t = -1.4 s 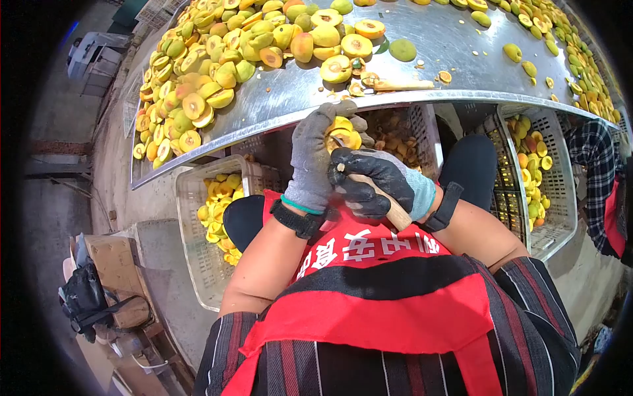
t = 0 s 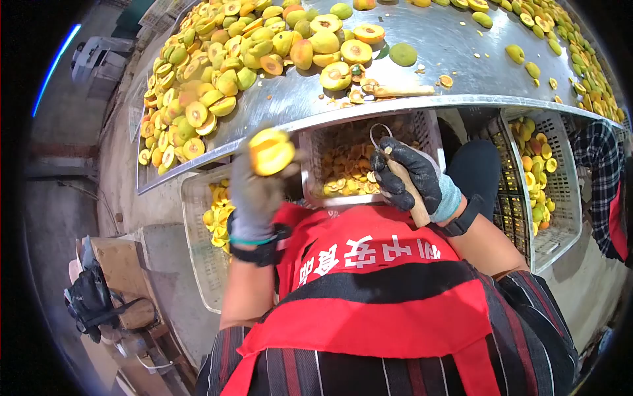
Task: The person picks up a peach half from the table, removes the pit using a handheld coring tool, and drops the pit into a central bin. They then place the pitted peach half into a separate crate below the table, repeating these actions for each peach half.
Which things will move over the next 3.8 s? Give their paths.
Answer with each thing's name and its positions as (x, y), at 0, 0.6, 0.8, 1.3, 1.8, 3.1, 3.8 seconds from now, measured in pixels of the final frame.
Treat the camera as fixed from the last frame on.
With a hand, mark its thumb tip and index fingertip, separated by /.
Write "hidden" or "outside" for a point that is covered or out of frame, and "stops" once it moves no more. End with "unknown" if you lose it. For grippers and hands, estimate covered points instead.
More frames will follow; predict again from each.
wooden-handled coring tool: (401, 175) (402, 173) (405, 166) (373, 174) (347, 169) (326, 190) (321, 195)
yellow peach half: (335, 76) (346, 71) (337, 72) (329, 151) (314, 166) (291, 183) (281, 176)
left hand: (241, 145)/(268, 129) (347, 90)/(338, 65) (334, 81)/(329, 67) (319, 148)/(330, 123) (301, 154)/(326, 132) (296, 153)/(315, 148) (279, 143)/(304, 138)
right hand: (391, 146)/(379, 164) (393, 146)/(380, 164) (399, 134)/(383, 149) (358, 152)/(346, 153) (337, 187)/(348, 169) (316, 205)/(320, 195) (301, 210)/(305, 199)

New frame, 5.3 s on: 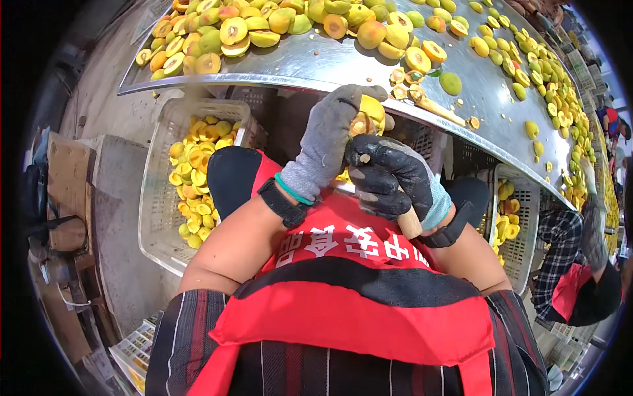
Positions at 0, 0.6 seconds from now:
wooden-handled coring tool: (394, 192) (411, 175)
left hand: (362, 97)/(380, 97) (342, 84)/(379, 93)
right hand: (371, 148)/(365, 164) (406, 149)/(393, 159)

